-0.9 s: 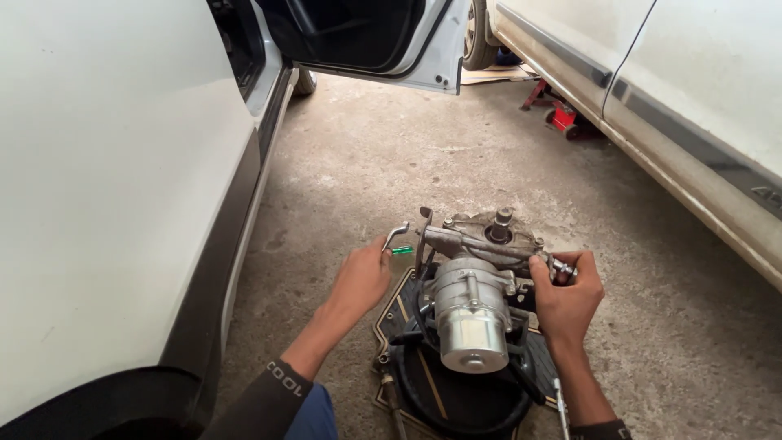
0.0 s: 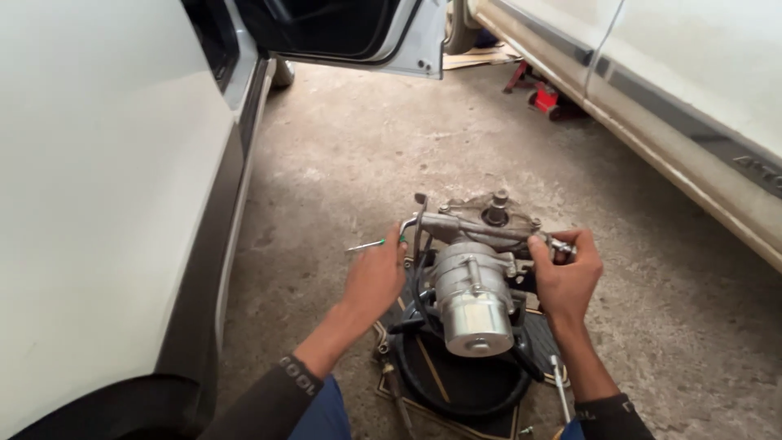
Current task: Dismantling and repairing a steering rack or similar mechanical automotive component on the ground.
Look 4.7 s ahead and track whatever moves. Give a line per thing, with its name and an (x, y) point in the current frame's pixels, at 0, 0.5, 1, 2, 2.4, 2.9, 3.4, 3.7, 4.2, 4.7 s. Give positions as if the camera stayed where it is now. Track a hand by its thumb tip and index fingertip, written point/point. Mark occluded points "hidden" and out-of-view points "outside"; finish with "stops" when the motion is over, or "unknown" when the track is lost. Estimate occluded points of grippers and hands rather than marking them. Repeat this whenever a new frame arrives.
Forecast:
silver offset ring spanner: (400, 237) (393, 238) (401, 235) (401, 237) (403, 237) (404, 237) (393, 264) (390, 264) (387, 272) (394, 264)
ratchet wrench with dark red handle: (563, 254) (555, 249) (574, 281) (567, 295) (554, 308) (579, 283) (589, 276) (577, 286) stops
left hand: (403, 246)/(397, 225) (399, 244)/(394, 226) (405, 240)/(401, 224) (408, 241)/(407, 225) (409, 240)/(410, 226) (410, 239)/(410, 232) (412, 225)/(412, 216) (433, 208)/(420, 210) (438, 206)/(415, 219) (436, 209)/(416, 215)
right hand: (535, 234)/(551, 240) (526, 240)/(548, 235) (550, 249)/(566, 238) (561, 242)/(568, 239) (565, 264)/(564, 253) (577, 251)/(576, 259) (586, 246)/(592, 260) (579, 247)/(587, 259) (573, 255)/(585, 263) (574, 256)/(584, 265)

